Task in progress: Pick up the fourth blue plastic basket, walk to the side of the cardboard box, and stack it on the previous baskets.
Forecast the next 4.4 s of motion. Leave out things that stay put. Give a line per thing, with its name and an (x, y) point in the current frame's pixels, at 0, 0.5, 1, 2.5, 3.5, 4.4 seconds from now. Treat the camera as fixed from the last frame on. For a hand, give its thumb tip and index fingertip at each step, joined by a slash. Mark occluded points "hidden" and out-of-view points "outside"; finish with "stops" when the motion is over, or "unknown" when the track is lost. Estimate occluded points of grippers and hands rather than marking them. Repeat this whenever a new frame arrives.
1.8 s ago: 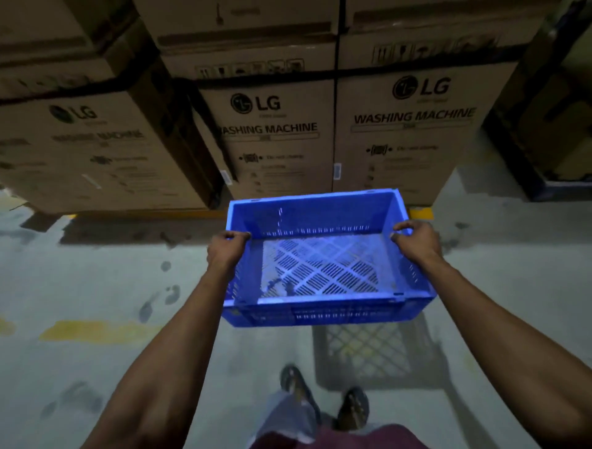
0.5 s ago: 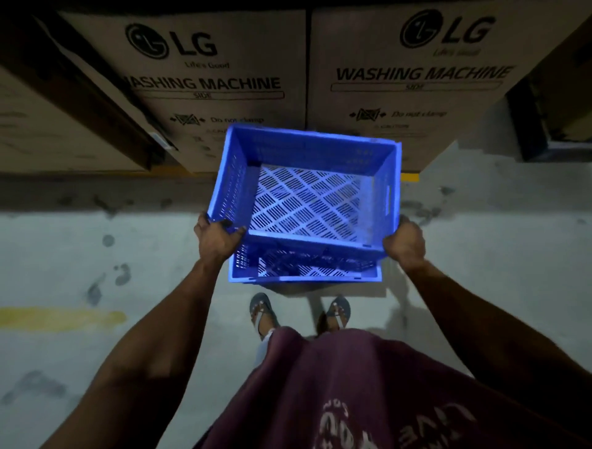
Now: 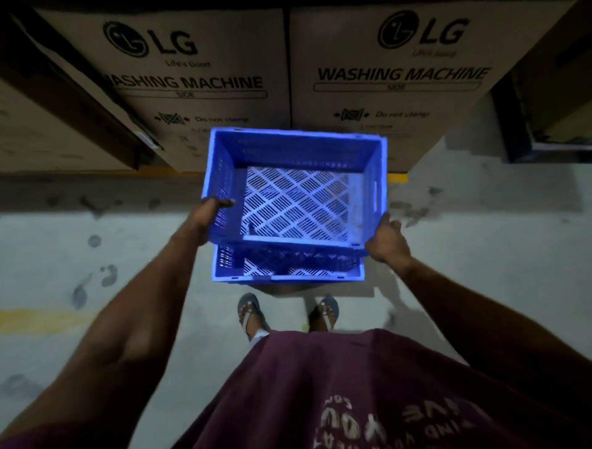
blue plastic basket with lattice bottom: (296, 196) (301, 198) (302, 210) (288, 215) (276, 205) (311, 202)
left hand: (238, 207)/(235, 208) (219, 223)/(228, 225) (230, 218)/(229, 219) (216, 241)/(221, 243) (221, 262)/(202, 252) (249, 207)/(231, 202)
right hand: (371, 244)/(388, 217) (380, 205)/(402, 182) (368, 260)/(396, 234) (367, 263)/(382, 229) (357, 206)/(362, 196) (374, 263)/(400, 241)

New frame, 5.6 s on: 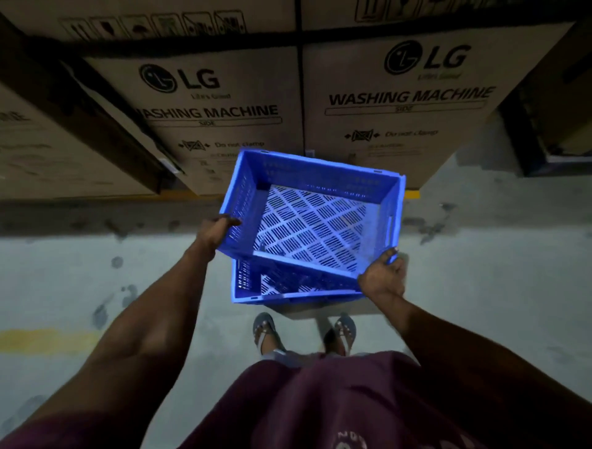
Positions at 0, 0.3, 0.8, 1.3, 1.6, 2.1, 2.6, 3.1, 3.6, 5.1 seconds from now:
blue plastic basket with lattice bottom: (313, 220) (308, 220) (272, 228) (302, 218) (303, 223) (316, 227) (311, 233) (301, 220) stops
left hand: (240, 223)/(239, 222) (235, 242)/(226, 237) (246, 310)/(229, 298) (245, 252)/(230, 235) (251, 261)/(243, 256) (259, 242)/(251, 241) (256, 269)/(228, 257) (238, 216)/(221, 219) (240, 258)/(204, 234) (248, 266)/(236, 267)
right hand: (360, 276)/(399, 253) (369, 269)/(400, 240) (349, 221)/(354, 194) (369, 286)/(383, 258) (394, 248)/(396, 230) (397, 282)/(412, 254) (400, 278)/(408, 241) (372, 289)/(386, 261) (362, 261)/(388, 235) (372, 234)/(387, 194)

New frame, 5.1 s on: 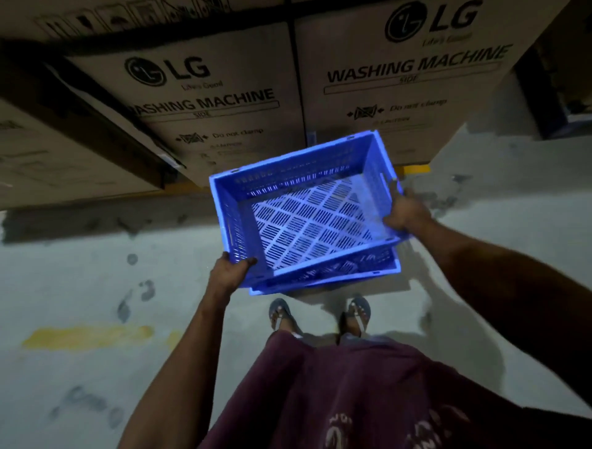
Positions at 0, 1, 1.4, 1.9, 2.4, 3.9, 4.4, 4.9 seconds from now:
blue plastic basket with lattice bottom: (308, 211) (292, 234) (315, 237) (310, 236) (314, 234) (316, 239) (306, 246) (306, 246)
left hand: (256, 261)/(244, 263) (250, 285)/(198, 271) (283, 286)/(227, 269) (254, 273)/(215, 257) (253, 256)/(227, 251) (287, 296)/(255, 272) (296, 366)/(299, 346) outside/(338, 442)
right hand: (381, 218)/(394, 175) (377, 236)/(376, 205) (405, 233)/(405, 201) (394, 262)/(410, 227) (404, 241)/(420, 216) (362, 277)/(388, 251) (375, 408)/(381, 406) outside

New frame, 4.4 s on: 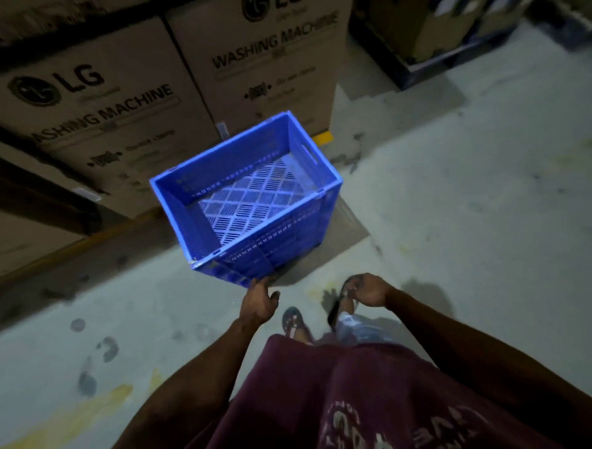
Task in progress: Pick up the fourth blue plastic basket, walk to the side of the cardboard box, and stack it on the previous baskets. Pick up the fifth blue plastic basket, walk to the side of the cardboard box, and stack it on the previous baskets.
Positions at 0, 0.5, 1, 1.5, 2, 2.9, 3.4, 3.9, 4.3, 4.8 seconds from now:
left hand: (277, 295)/(274, 281) (338, 347)/(334, 340) outside outside outside outside outside outside outside outside
right hand: (347, 291)/(354, 295) (418, 403)/(422, 397) outside outside outside outside outside outside outside outside

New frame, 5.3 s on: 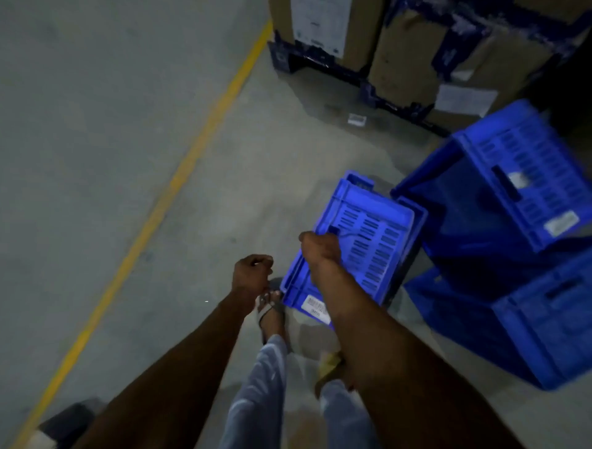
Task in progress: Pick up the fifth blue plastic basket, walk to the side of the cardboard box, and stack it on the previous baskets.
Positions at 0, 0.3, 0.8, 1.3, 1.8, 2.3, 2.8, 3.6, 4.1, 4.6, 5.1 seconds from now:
blue plastic basket with solid bottom: (352, 250) (377, 262) (394, 301) (391, 298) (396, 295) (338, 275) (90, 282) outside outside outside outside
left hand: (267, 263)/(273, 261) (277, 276)/(282, 276) (328, 278)/(310, 266) (345, 265)/(313, 249) (327, 261)/(317, 257) (210, 279)/(208, 286) outside outside outside outside outside
right hand: (300, 235)/(313, 241) (322, 251)/(334, 264) (439, 289)/(438, 309) (431, 281)/(426, 305) (467, 283)/(463, 310) (494, 289)/(503, 295) (53, 222)/(96, 192) outside outside outside outside

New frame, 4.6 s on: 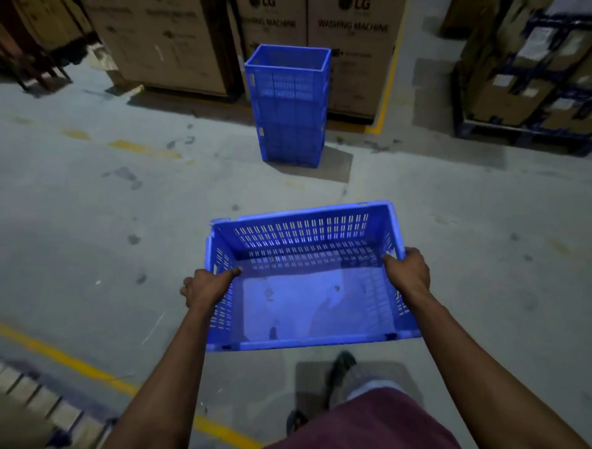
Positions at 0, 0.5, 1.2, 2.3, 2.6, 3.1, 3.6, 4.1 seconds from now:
blue plastic basket with solid bottom: (307, 282) (288, 166) (259, 62) (290, 18) (288, 12) (289, 10) (286, 9) (284, 12)
left hand: (240, 269)/(210, 282) (235, 149)/(222, 172) (220, 46)/(212, 56) (264, 4)/(262, 5) (252, 14)/(252, 13) (250, 19)/(252, 15) (267, 18)/(267, 26) (258, 20)/(261, 24)
right hand: (385, 256)/(397, 256) (341, 143)/(348, 146) (302, 47)/(307, 51) (318, 18)/(328, 17) (289, 22)/(300, 31) (301, 21)/(312, 31) (296, 19)/(303, 31) (284, 19)/(294, 33)

